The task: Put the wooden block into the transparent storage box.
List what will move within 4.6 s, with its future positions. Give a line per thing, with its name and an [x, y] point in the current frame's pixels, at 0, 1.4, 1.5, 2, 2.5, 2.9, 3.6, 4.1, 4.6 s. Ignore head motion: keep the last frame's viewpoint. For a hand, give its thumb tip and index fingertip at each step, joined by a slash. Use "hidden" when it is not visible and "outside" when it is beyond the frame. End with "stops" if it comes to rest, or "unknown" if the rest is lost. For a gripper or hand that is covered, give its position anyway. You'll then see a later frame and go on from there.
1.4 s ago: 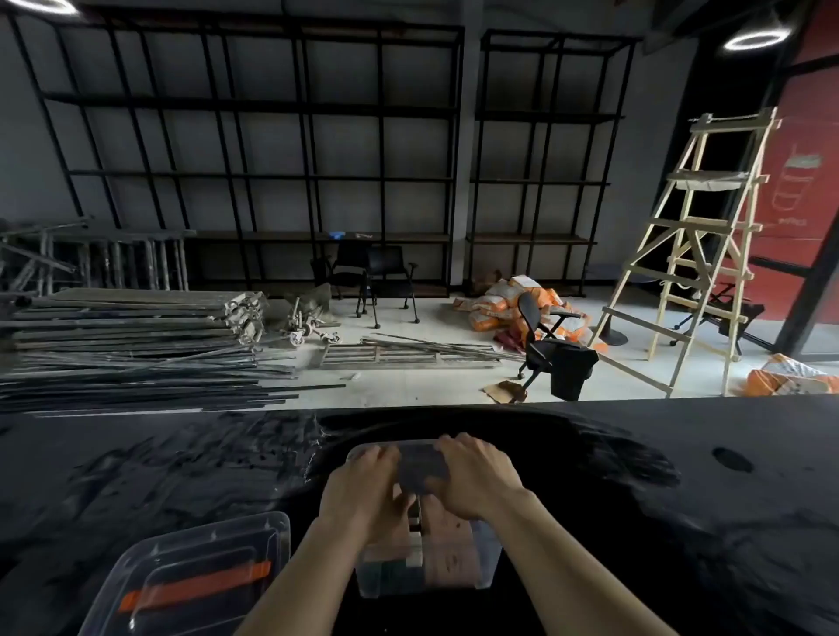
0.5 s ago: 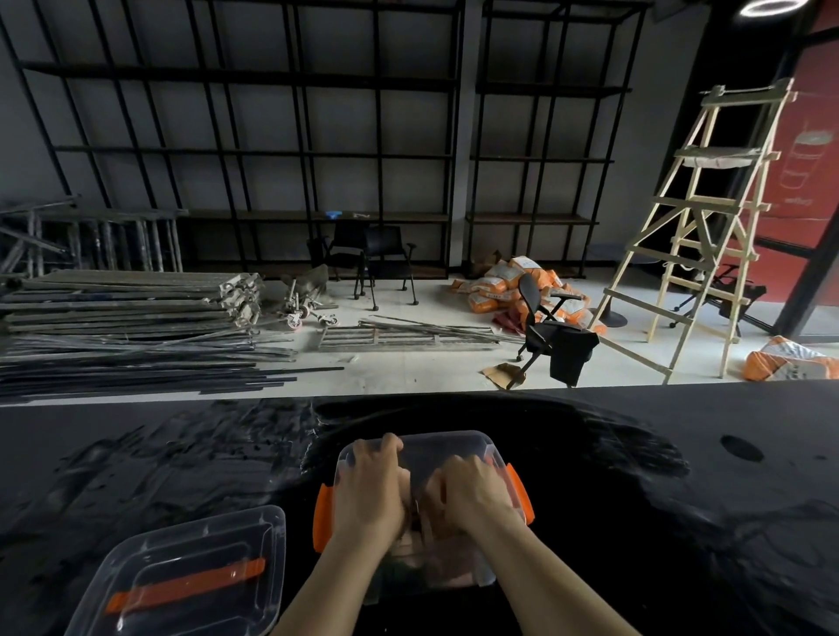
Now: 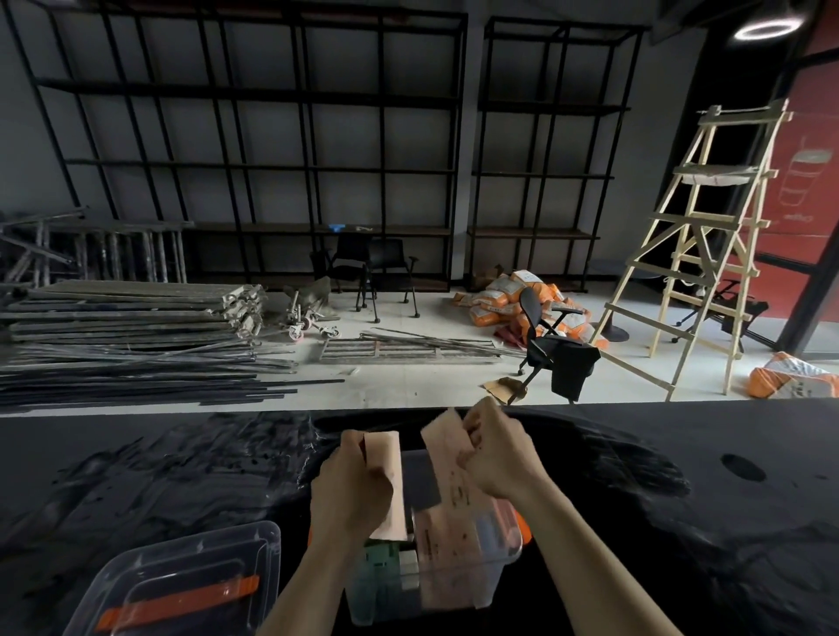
flat wooden block: [452, 462] [476, 463] [471, 465] [488, 461] [481, 462] [437, 450] [424, 428] [438, 429] [434, 430]
flat wooden block: [385, 485] [442, 490] [431, 462] hidden hidden hidden hidden hidden hidden
flat wooden block: [447, 560] [447, 560] [447, 560] [447, 560] [453, 516] [404, 456] hidden hidden hidden
left hand: [367, 468]/[370, 447] [439, 485]/[445, 476] [427, 463]/[427, 451] [432, 533]/[459, 528] [451, 500]/[453, 491] [403, 427]/[398, 392] [412, 408]/[390, 401] [391, 391]/[402, 399] [374, 394]/[380, 383]
right hand: [465, 452]/[467, 428] [493, 467]/[487, 443] [485, 468]/[479, 445] [504, 462]/[502, 445] [493, 460]/[490, 450] [437, 438]/[440, 434] [441, 431]/[454, 416] [475, 368]/[459, 426] [464, 403]/[459, 428]

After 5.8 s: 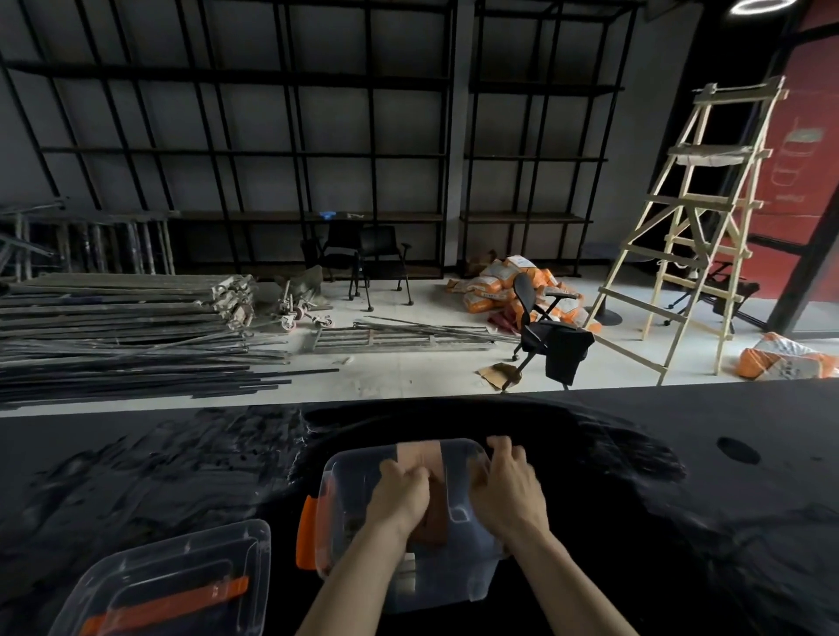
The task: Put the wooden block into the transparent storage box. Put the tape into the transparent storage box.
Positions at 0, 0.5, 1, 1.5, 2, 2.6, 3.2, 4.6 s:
flat wooden block: [425, 489] [444, 516] [461, 540] [458, 543] [459, 552] [451, 544] stops
roll of tape: [379, 518] [379, 518] [379, 518] [379, 518] [379, 518] [374, 511] [365, 508] [364, 493]
green bottle with white cap: [402, 572] [402, 572] [402, 572] [402, 572] [402, 572] [402, 572] [402, 572] [357, 568]
right hand: [474, 457]/[486, 449] [468, 474]/[480, 468] [477, 471]/[482, 463] [474, 472]/[483, 462] [468, 474]/[480, 459] [421, 533]/[419, 529] [423, 501]/[419, 505] [376, 459]/[381, 493]

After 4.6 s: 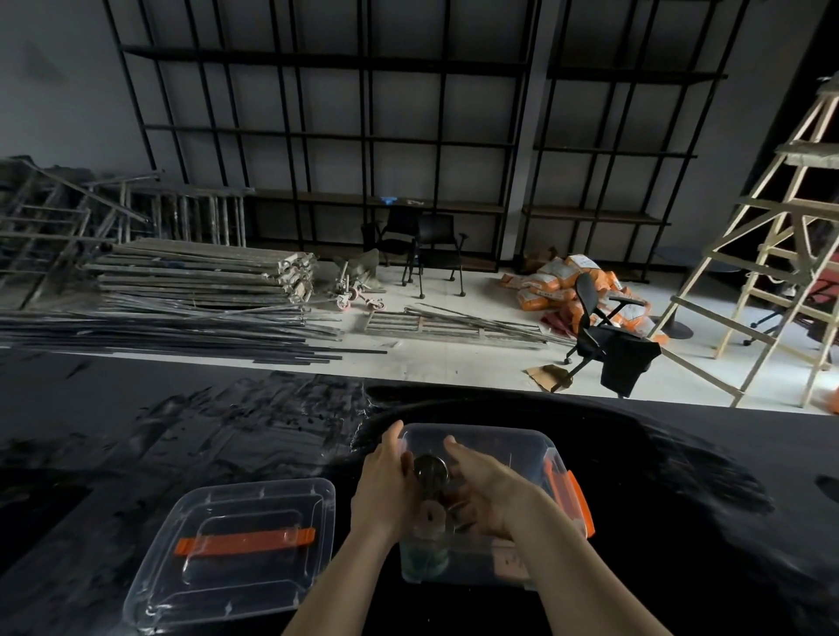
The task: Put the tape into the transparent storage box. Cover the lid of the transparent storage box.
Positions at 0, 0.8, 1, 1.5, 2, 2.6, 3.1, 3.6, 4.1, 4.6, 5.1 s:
transparent lid with orange handle: [243, 543] [246, 547] [251, 545] [302, 395] [495, 381] [494, 365] [484, 440] [479, 476] [477, 453] stops
left hand: [407, 453]/[398, 417] [171, 520]/[125, 531] [169, 541]/[135, 541] [209, 382]/[202, 381] [412, 356]/[412, 380] [411, 347]/[400, 344] [440, 423]/[381, 396] [436, 465]/[383, 433] [432, 440]/[364, 426] [429, 433]/[397, 407] [414, 412]/[368, 396]
right hand: [444, 440]/[443, 474] [275, 519]/[314, 500] [294, 517]/[322, 510] [369, 363]/[374, 363] [580, 361]/[569, 366] [567, 364]/[582, 359] [551, 413]/[562, 446] [549, 469]/[559, 499] [541, 440]/[568, 462] [561, 449]/[576, 419] [533, 419]/[564, 415]

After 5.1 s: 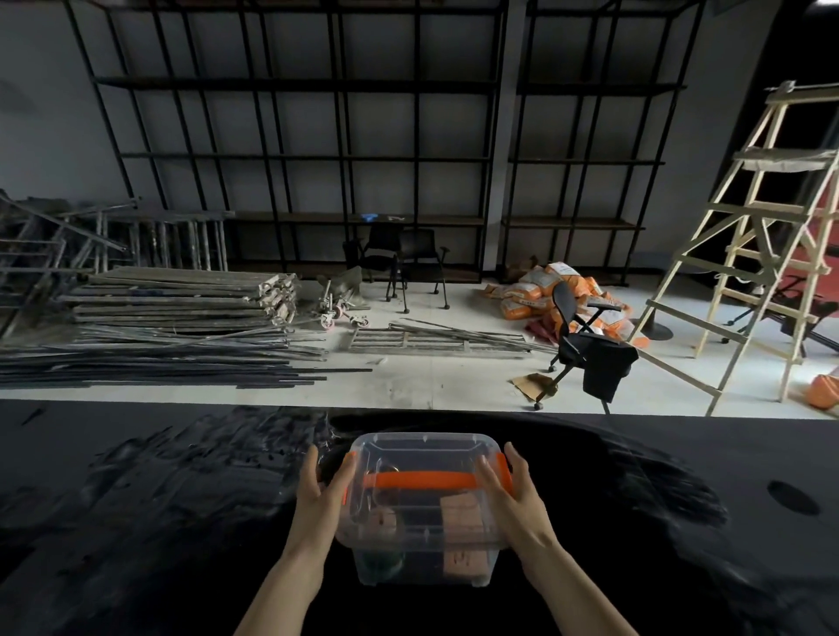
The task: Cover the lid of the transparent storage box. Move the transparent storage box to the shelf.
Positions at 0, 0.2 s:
left hand: [354, 451]/[314, 434] [379, 464]/[347, 438]

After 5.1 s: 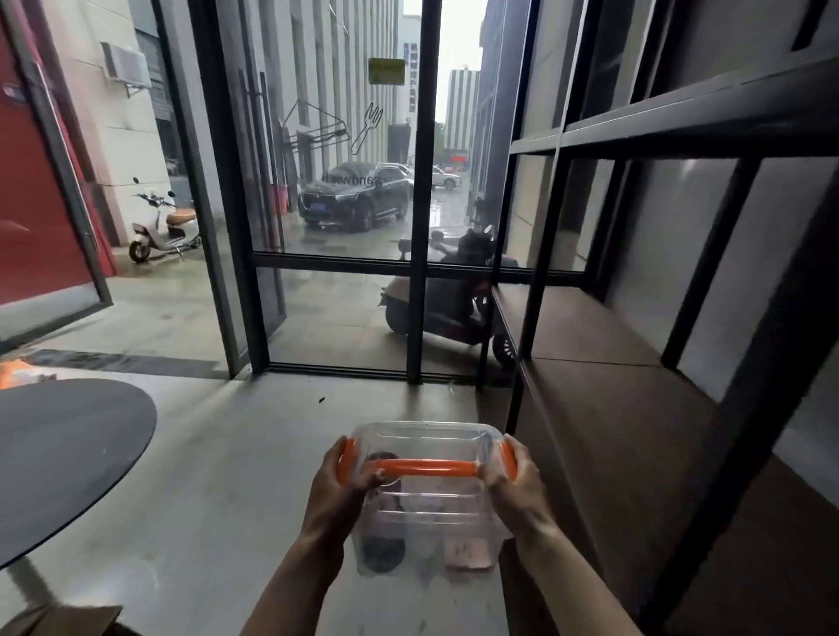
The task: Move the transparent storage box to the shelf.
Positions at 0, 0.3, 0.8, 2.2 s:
transparent storage box with orange latches: [426, 501] [437, 383] [514, 328] [645, 459]
transparent lid with orange handle: [426, 469] [437, 364] [518, 317] [659, 457]
flat wooden block: [467, 540] [464, 404] [531, 342] [651, 480]
roll of tape: [381, 469] [408, 361] [496, 311] [651, 436]
green bottle with white cap: [381, 540] [408, 401] [489, 336] [623, 443]
left hand: [391, 457]/[347, 427] [418, 348]/[382, 338] [499, 306]/[482, 293] [638, 435]/[653, 428]
right hand: [478, 460]/[505, 432] [473, 361]/[493, 347] [546, 318]/[571, 317] [682, 476]/[722, 505]

